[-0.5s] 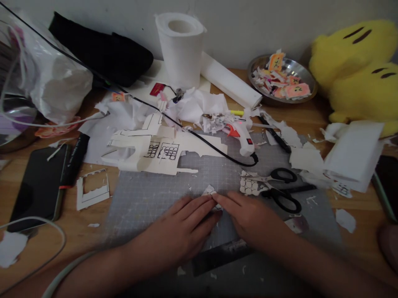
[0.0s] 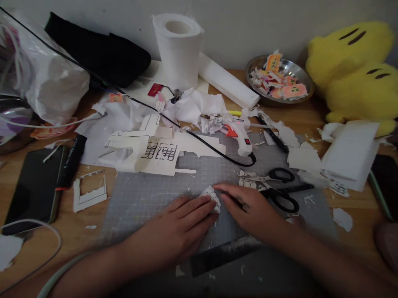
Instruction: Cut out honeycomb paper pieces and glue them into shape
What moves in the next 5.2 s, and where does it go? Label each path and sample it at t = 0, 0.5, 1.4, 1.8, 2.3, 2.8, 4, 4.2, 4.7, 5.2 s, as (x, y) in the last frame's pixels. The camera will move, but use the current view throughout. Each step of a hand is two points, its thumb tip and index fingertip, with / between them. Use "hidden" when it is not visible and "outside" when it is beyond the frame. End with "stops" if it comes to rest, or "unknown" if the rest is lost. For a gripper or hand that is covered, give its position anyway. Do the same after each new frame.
left hand: (203, 229)/(218, 217) (200, 231)/(215, 220) (199, 221)/(211, 212) (199, 222)/(212, 208) (200, 221)/(213, 207) (201, 221)/(212, 207) (202, 222)/(212, 207) (203, 222)/(212, 207) (201, 222)/(213, 207) (206, 227)/(208, 212)
right hand: (223, 195)/(210, 189) (223, 196)/(214, 197) (222, 199)/(211, 193) (222, 197)/(212, 190) (221, 199)/(210, 192) (221, 199)/(208, 192) (218, 206)/(208, 192) (220, 202)/(208, 197) (221, 210)/(211, 196) (223, 200)/(226, 213)

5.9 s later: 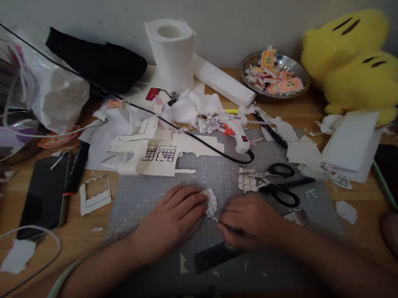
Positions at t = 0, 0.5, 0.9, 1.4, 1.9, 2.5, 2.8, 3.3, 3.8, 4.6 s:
small white honeycomb-patterned paper piece: (210, 203) (208, 203) (210, 204) (211, 205) (212, 205) (199, 196) (193, 194) stops
white hot glue gun with red trigger: (234, 130) (234, 130) (234, 130) (234, 130) (259, 107) (264, 145) (251, 171) (245, 178) (246, 182) (247, 182)
left hand: (203, 216)/(207, 210) (199, 210)/(206, 195) (199, 216)/(204, 212) (202, 229)/(211, 219) (205, 233)/(209, 215) (197, 213)/(201, 206) (193, 211)/(199, 205) (193, 211)/(197, 204) stops
right hand: (219, 223)/(225, 229) (217, 218)/(218, 219) (225, 199)/(225, 203) (244, 138)/(250, 146) (255, 121)/(249, 139) (244, 164)/(253, 157) (247, 171)/(250, 166) (247, 173)/(247, 169) (245, 171)/(244, 175) (245, 170)/(246, 176)

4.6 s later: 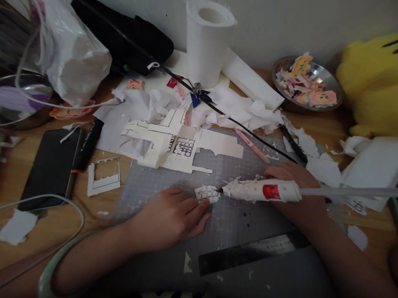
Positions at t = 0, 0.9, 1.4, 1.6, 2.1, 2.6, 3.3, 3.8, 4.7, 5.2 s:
white hot glue gun with red trigger: (262, 191) (264, 193) (264, 195) (264, 195) (264, 196) (264, 199) (264, 199) (265, 196) (261, 203) (261, 201)

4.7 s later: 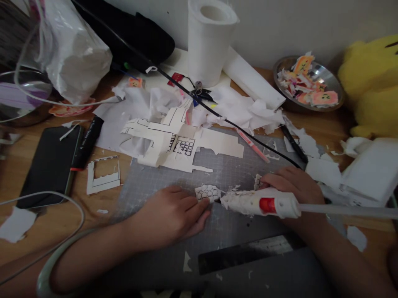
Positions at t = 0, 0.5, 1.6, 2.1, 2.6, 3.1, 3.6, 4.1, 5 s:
small white honeycomb-patterned paper piece: (208, 194) (207, 194) (211, 196) (210, 196) (210, 196) (211, 198) (210, 199) (209, 201) (207, 208)
white hot glue gun with red trigger: (261, 203) (261, 200) (268, 121) (265, 122) (263, 125) stops
left hand: (208, 213)/(208, 206) (208, 212)/(207, 206) (206, 210)/(207, 206) (202, 194)/(207, 187) (207, 193)/(207, 187) (208, 194)/(209, 190) (207, 196)/(208, 195) (208, 197)/(209, 192) (209, 202)/(206, 210)
right hand: (265, 185)/(261, 187) (265, 182)/(260, 186) (267, 127)/(267, 137) (271, 135)/(269, 134) (254, 170)/(253, 161) (229, 197)/(223, 197) (225, 199)/(218, 199) (222, 200)/(219, 202) (215, 206)/(213, 207)

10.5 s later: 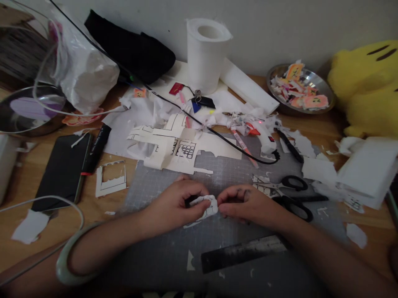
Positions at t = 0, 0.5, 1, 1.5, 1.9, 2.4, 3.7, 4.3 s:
small white honeycomb-patterned paper piece: (206, 207) (206, 207) (206, 208) (208, 209) (207, 216) (206, 217) (212, 198) (211, 194)
white hot glue gun with red trigger: (258, 128) (258, 128) (258, 128) (258, 128) (258, 128) (258, 128) (258, 128) (297, 114)
left hand: (210, 200)/(204, 208) (209, 201)/(204, 208) (209, 203)/(204, 210) (211, 206)/(205, 210) (210, 206)/(206, 210) (209, 203)/(205, 209) (209, 194)/(199, 204) (209, 191)/(201, 202)
right hand: (217, 209)/(216, 209) (216, 209)/(217, 211) (217, 210)/(218, 211) (215, 206)/(218, 208) (213, 214)/(215, 213) (212, 210)/(213, 210) (273, 142)/(274, 151) (294, 141)/(282, 145)

